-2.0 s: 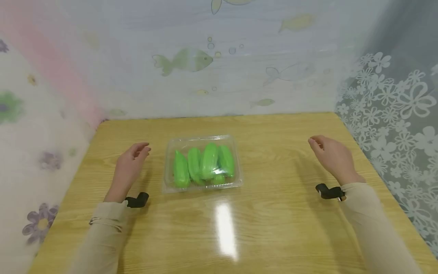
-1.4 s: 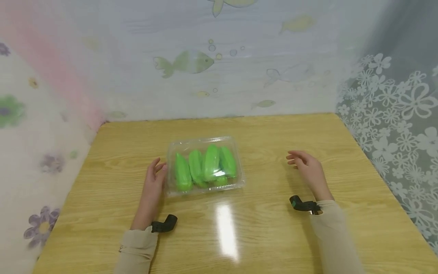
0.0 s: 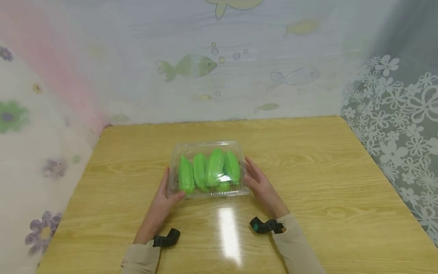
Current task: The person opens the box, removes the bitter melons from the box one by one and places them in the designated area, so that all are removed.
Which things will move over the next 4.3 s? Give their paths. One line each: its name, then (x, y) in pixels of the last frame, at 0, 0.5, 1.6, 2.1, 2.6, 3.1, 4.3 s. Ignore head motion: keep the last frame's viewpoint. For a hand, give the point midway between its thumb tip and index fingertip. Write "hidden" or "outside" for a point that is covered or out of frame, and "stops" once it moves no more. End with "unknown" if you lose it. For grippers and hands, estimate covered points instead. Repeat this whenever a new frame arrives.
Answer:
right hand: (244, 167) (243, 170) (237, 178) (237, 179) (237, 181) (240, 188) (241, 196)

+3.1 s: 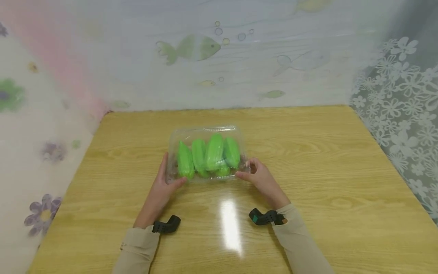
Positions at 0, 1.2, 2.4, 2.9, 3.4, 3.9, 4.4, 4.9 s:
left hand: (174, 165) (172, 164) (170, 164) (168, 165) (167, 166) stops
right hand: (239, 171) (240, 179) (239, 150) stops

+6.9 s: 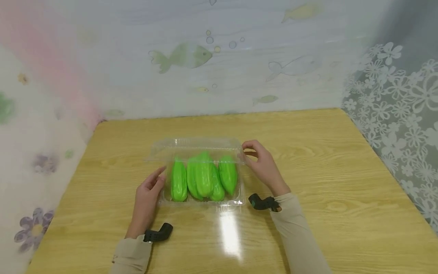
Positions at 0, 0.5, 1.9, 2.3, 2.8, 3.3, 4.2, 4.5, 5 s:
clear plastic clamshell box: (201, 174) (198, 172) (197, 165) stops
right hand: (238, 152) (234, 145) (233, 142) (232, 142) (232, 142) (233, 142) (232, 142) (232, 142) (239, 138)

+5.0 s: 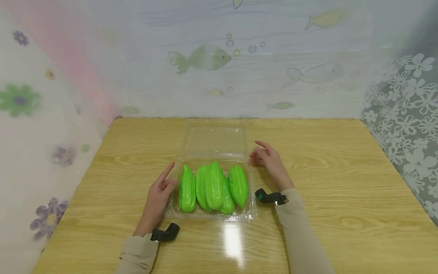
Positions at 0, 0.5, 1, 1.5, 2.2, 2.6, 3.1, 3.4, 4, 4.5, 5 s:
right hand: (253, 144) (265, 142) (268, 141) (256, 146) (235, 159) (231, 163) (223, 173) (222, 174) (210, 172) (205, 171) (202, 172)

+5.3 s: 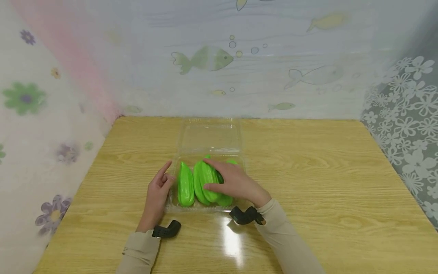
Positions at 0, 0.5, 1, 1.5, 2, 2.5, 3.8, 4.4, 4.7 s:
green bitter melon: (210, 181) (212, 175) (225, 162) (244, 151) (259, 148) (274, 147) (314, 154) stops
right hand: (202, 172) (205, 164) (220, 153) (242, 141) (259, 137) (276, 138) (317, 145) stops

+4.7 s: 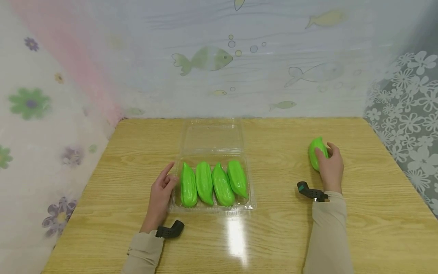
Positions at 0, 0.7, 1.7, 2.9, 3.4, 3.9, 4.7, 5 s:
right hand: (322, 144) (328, 138) (282, 136) (240, 153) (234, 160) (231, 165) (227, 177) (228, 174)

